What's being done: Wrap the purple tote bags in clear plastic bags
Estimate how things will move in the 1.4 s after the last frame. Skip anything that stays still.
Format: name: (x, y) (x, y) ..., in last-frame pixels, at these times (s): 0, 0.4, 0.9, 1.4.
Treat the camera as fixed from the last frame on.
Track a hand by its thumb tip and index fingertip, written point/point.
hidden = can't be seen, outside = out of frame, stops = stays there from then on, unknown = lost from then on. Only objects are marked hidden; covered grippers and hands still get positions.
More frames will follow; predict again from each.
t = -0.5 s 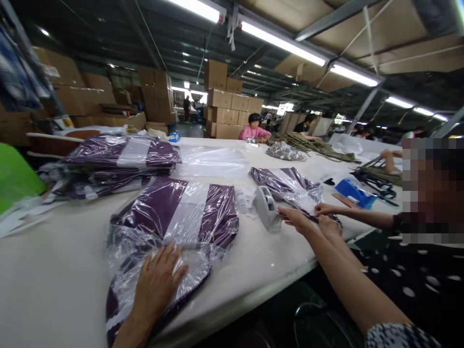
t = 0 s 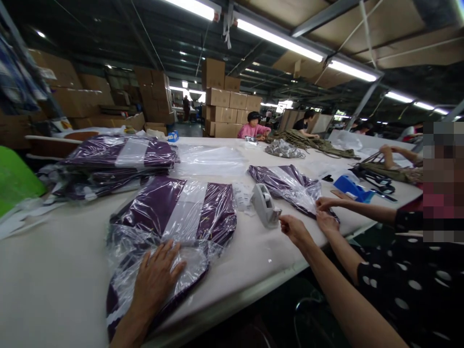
piece of clear tape: (279, 218) (284, 232) (156, 262) (169, 239)
right hand: (280, 216)/(283, 220) (282, 228)/(285, 230) (164, 271)/(175, 263) (174, 243)/(175, 235)

